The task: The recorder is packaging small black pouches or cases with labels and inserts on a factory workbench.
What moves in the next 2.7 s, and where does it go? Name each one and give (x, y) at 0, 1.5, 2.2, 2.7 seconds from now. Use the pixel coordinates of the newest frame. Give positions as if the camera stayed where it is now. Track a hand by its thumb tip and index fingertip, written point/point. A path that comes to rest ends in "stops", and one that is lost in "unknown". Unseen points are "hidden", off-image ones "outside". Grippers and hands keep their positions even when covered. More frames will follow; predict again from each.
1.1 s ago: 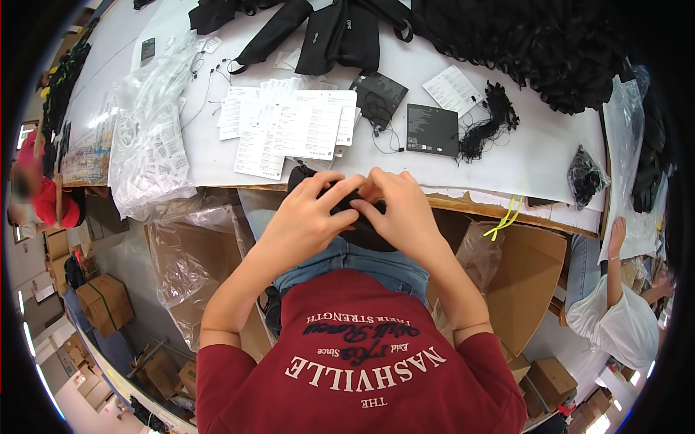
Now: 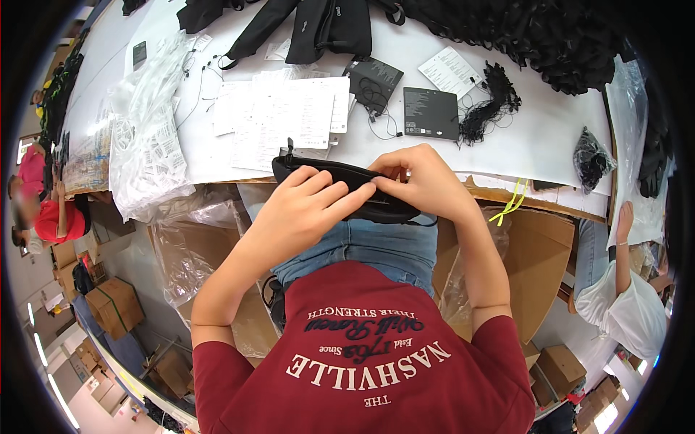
black zippered pouch: (347, 187) (359, 154) (373, 160) (384, 189)
left hand: (330, 211)/(354, 199) (397, 210)/(402, 187) (330, 112)/(337, 101) (275, 58)/(278, 41)
right hand: (378, 185)/(371, 175) (393, 166)/(389, 158) (402, 169)/(401, 163) (414, 196)/(413, 185)

